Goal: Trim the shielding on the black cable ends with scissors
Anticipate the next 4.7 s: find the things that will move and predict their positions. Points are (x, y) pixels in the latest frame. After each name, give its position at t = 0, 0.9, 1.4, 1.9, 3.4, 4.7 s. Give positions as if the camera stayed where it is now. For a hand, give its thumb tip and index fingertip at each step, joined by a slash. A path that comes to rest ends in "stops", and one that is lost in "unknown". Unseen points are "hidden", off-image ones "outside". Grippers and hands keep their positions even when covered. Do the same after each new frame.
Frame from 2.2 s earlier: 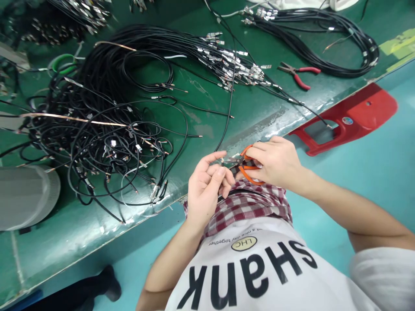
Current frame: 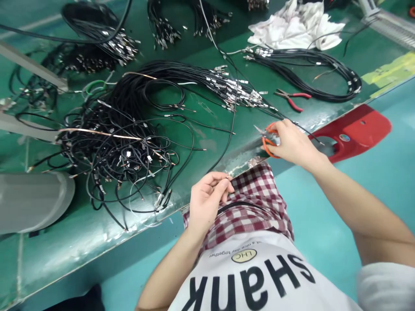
orange-handled scissors: (268, 141) (264, 129) (264, 129) (264, 129) (264, 129) (263, 135)
black cable with stripped end: (228, 143) (228, 140) (212, 139) (222, 139) (221, 142) (217, 143)
left hand: (228, 180)/(229, 180) (224, 182)/(227, 185) (222, 184)/(219, 181) (229, 185)/(226, 171) (229, 181)/(231, 180) (217, 178)/(220, 170)
right hand: (265, 147)/(268, 132) (227, 177)/(226, 175) (225, 190)/(229, 178) (226, 179)/(226, 179) (233, 164)/(234, 165) (267, 139)/(267, 131)

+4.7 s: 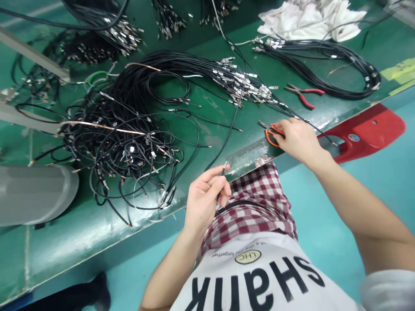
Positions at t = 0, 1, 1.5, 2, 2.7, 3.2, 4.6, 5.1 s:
orange-handled scissors: (272, 133) (245, 172) (246, 175) (267, 132) (274, 131) stops
black cable with stripped end: (226, 140) (215, 145) (218, 146) (220, 141) (201, 163) (203, 163) (185, 156) (172, 171)
left hand: (226, 178)/(229, 169) (222, 181)/(220, 174) (224, 180)/(221, 174) (215, 176)/(216, 174) (222, 194)/(224, 180) (207, 190)/(212, 185) (187, 182)/(190, 185) unknown
right hand: (276, 137)/(277, 128) (243, 176)/(253, 168) (243, 179)/(255, 174) (254, 142)/(258, 135) (224, 185)/(229, 187) (221, 191)/(220, 187) (209, 201)/(202, 202) unknown

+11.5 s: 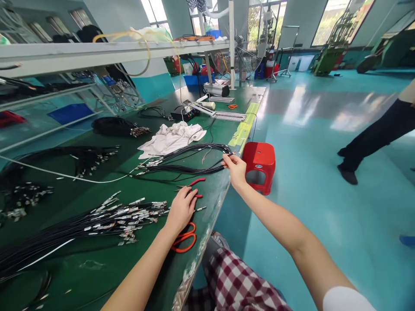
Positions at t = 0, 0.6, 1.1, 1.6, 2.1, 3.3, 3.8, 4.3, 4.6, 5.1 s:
black cable with stripped end: (195, 175) (191, 196) stops
red-handled pliers: (195, 187) (186, 207) stops
left hand: (196, 199)/(199, 191) (181, 273)/(188, 254) unknown
right hand: (225, 156)/(225, 157) (221, 215)/(220, 215) (152, 281)/(146, 280) outside outside (265, 306)/(271, 306) unknown

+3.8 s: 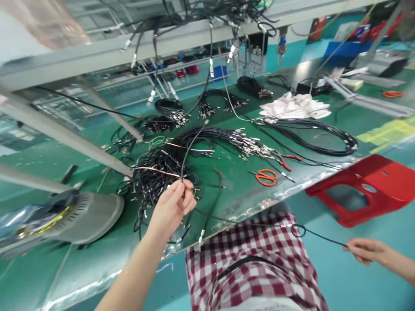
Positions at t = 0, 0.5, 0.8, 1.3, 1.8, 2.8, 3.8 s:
black cable with looped kink: (250, 224) (224, 203) (227, 207) (268, 213) (260, 213) (225, 216) (231, 219)

